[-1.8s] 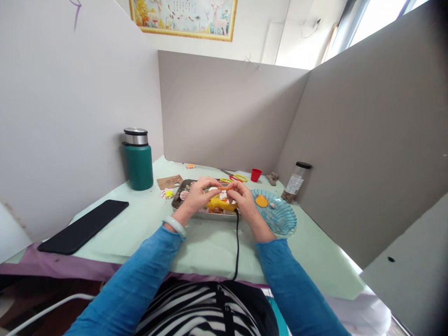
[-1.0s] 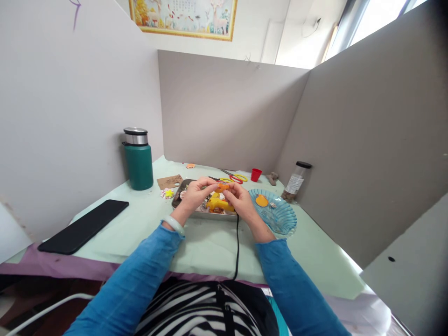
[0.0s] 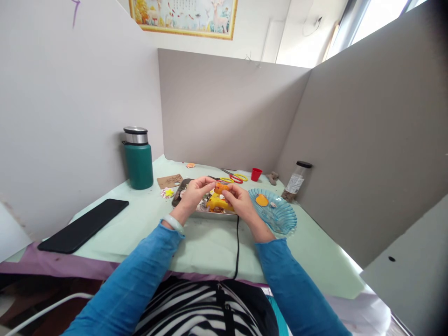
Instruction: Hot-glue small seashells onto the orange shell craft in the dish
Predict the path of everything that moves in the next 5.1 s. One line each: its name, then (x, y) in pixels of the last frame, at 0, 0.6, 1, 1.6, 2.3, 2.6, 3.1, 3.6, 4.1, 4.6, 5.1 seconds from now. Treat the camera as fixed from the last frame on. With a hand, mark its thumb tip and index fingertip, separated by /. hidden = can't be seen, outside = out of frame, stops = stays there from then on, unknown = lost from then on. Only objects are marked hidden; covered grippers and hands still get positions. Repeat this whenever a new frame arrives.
yellow hot glue gun: (220, 202) (220, 202) (220, 202) (216, 200) (221, 194) (237, 175) (225, 183) (222, 184) (221, 187) (217, 192) (218, 191)
orange seashell piece: (221, 188) (219, 186) (216, 185) (206, 185) (205, 184) (205, 185) (204, 185) (204, 184) (201, 183) stops
left hand: (218, 184)/(217, 185) (220, 184)/(219, 179) (218, 181)/(221, 181) (211, 179)/(210, 181) (208, 181)/(202, 174) (207, 180)/(203, 178) (207, 179)/(202, 179) (206, 181)/(202, 178) stops
right hand: (222, 191)/(224, 194) (222, 190)/(218, 186) (218, 193)/(213, 183) (215, 199)/(216, 198) (222, 195)/(223, 193) (230, 182)/(229, 182) (219, 192)/(220, 195) (216, 194)/(218, 194) (216, 196)/(218, 193) (217, 201)/(216, 193) (217, 200)/(217, 193)

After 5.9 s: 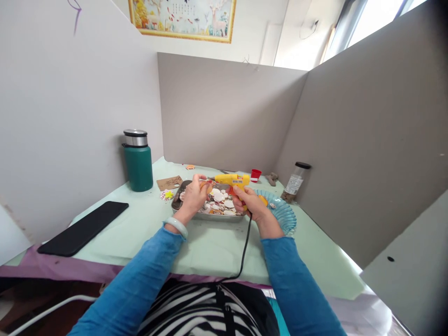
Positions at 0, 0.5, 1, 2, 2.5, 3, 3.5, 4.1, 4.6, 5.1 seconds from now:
yellow hot glue gun: (234, 181) (236, 181) (227, 187) (219, 196) (224, 191) (219, 204) stops
orange seashell piece: (207, 188) (206, 187) (204, 186) (201, 185) (200, 184) (207, 186) (214, 189) (215, 192) (215, 191) (217, 194)
right hand: (233, 187)/(229, 193) (236, 187)/(230, 193) (222, 196)/(226, 196) (226, 206)/(221, 195) (224, 200)/(224, 192) (222, 196)/(225, 201) (222, 189)/(224, 197) (223, 189)/(227, 199) (218, 191)/(219, 198) (222, 193)/(221, 198)

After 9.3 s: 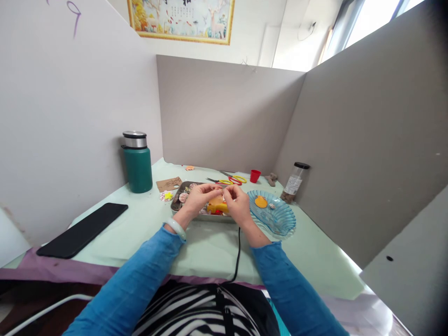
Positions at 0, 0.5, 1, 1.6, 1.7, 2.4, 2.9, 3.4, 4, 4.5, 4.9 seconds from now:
yellow hot glue gun: (218, 206) (218, 206) (219, 203) (236, 177) (238, 178) (224, 186) (224, 186) (225, 186) (226, 185) (221, 197) (218, 204)
orange seashell piece: (218, 196) (214, 192) (205, 189) (205, 189) (205, 189) (204, 189) (205, 188) (206, 189) (205, 189) (205, 187) (211, 190)
left hand: (223, 192)/(222, 190) (219, 188)/(216, 191) (207, 186)/(205, 190) (207, 186)/(206, 191) (207, 187)/(206, 192) (207, 186)/(207, 191) (208, 185)/(207, 190) (208, 185)/(207, 190) (209, 185)/(207, 190) (209, 182)/(208, 185) (217, 186)/(216, 186)
right hand: (225, 191)/(225, 195) (224, 188)/(223, 192) (221, 207)/(222, 204) (238, 182)/(237, 186) (234, 185)/(232, 187) (219, 193)/(228, 204) (219, 193)/(228, 204) (220, 192)/(228, 203) (220, 193)/(226, 202) (219, 202)/(222, 198) (224, 188)/(221, 193)

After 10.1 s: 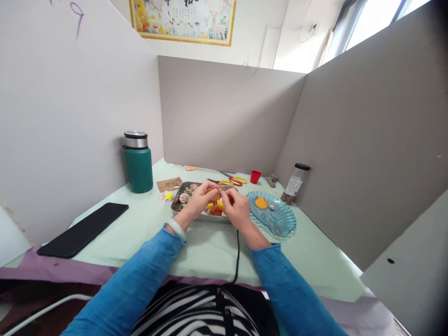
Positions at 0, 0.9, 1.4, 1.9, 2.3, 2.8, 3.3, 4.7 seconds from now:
orange seashell piece: (215, 191) (214, 191) (214, 190) (217, 192) (217, 191) (218, 190) (225, 190) (259, 200)
left hand: (221, 190)/(218, 190) (221, 191)/(218, 190) (222, 191)/(220, 186) (218, 187)/(219, 186) (220, 188)/(224, 180) (221, 189)/(224, 181) (222, 193)/(225, 188) (216, 186)/(214, 191)
right hand: (223, 193)/(224, 202) (223, 194)/(224, 202) (225, 191)/(225, 198) (220, 195)/(222, 203) (216, 199)/(217, 202) (214, 198)/(218, 193) (218, 192)/(225, 189) (261, 199)/(262, 201)

